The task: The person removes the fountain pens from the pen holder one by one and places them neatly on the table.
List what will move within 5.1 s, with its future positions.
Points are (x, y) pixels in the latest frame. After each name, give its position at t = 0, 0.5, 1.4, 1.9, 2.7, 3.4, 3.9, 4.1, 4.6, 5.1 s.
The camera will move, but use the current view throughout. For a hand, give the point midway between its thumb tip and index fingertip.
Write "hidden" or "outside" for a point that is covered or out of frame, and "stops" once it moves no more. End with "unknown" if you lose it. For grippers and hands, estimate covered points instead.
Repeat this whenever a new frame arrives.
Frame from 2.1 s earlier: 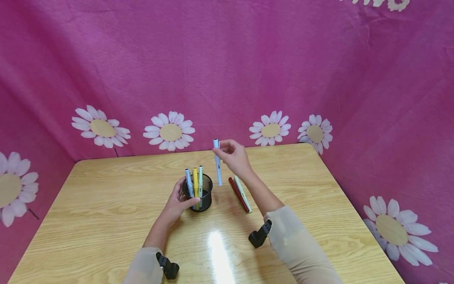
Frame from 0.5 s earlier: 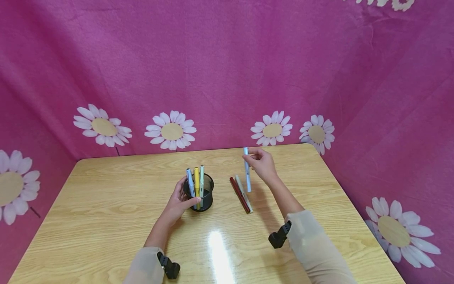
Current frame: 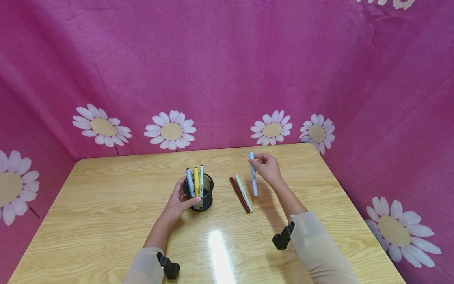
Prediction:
light blue fountain pen: (254, 174) (256, 179) (257, 185) (256, 187) (253, 190) (249, 191) stops
right hand: (252, 158) (254, 162) (255, 169) (252, 170) (249, 174) (246, 176) stops

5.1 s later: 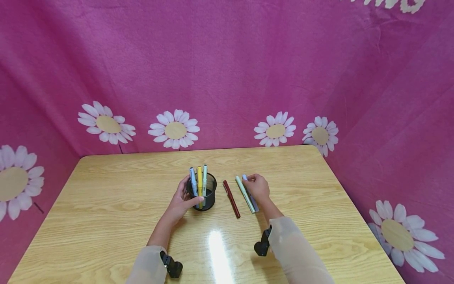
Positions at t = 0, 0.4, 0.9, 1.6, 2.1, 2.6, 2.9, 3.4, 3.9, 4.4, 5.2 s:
light blue fountain pen: (251, 193) (250, 193) (251, 193) (250, 183) stops
right hand: (247, 178) (247, 178) (249, 177) (249, 174) (246, 171) (243, 168) (239, 165) (231, 162) (224, 163) (216, 163) (209, 163)

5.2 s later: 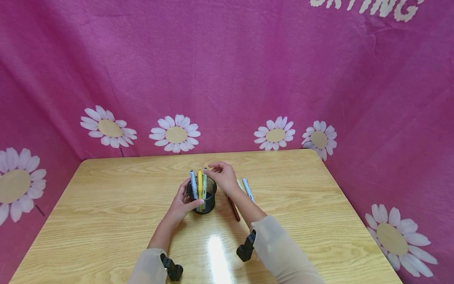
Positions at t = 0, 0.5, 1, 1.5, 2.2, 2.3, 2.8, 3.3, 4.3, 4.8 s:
pale green fountain pen: (204, 189) (205, 189) (205, 189) (206, 185) (210, 175) (211, 173) (216, 166) (222, 164) (235, 168) (239, 171)
right hand: (210, 167) (208, 169) (207, 171) (209, 167) (215, 156) (216, 153) (221, 145) (228, 143) (239, 146) (243, 149)

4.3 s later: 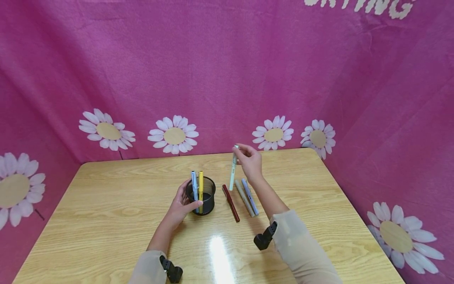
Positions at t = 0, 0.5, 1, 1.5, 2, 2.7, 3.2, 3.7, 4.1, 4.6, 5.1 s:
pale green fountain pen: (233, 168) (238, 171) (243, 174) (248, 176) (253, 178) (259, 181) (264, 184) (265, 188) (265, 190) (263, 194) (261, 197)
right hand: (237, 146) (241, 149) (246, 152) (250, 154) (254, 157) (260, 159) (263, 162) (263, 166) (261, 169) (258, 173) (255, 177)

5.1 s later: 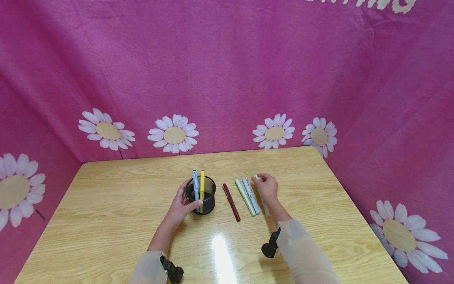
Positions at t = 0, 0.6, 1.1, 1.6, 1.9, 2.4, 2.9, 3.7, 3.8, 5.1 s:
pale green fountain pen: (262, 196) (257, 196) (256, 196) (255, 195) stops
right hand: (256, 176) (254, 177) (253, 177) (253, 176) (253, 176) (254, 173) (249, 169) (230, 166) (226, 167) (205, 168)

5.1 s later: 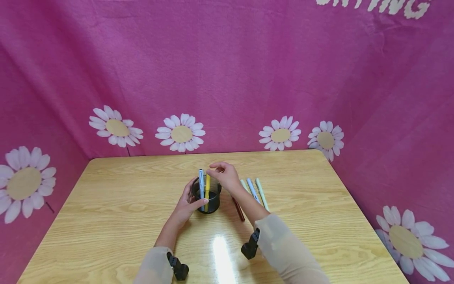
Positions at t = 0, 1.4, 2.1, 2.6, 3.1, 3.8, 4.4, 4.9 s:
yellow fountain pen: (207, 190) (209, 190) (209, 186) (211, 179) (213, 174) (217, 170) (226, 170) (235, 170)
right hand: (212, 168) (209, 174) (211, 169) (214, 164) (216, 157) (221, 150) (229, 150) (237, 150)

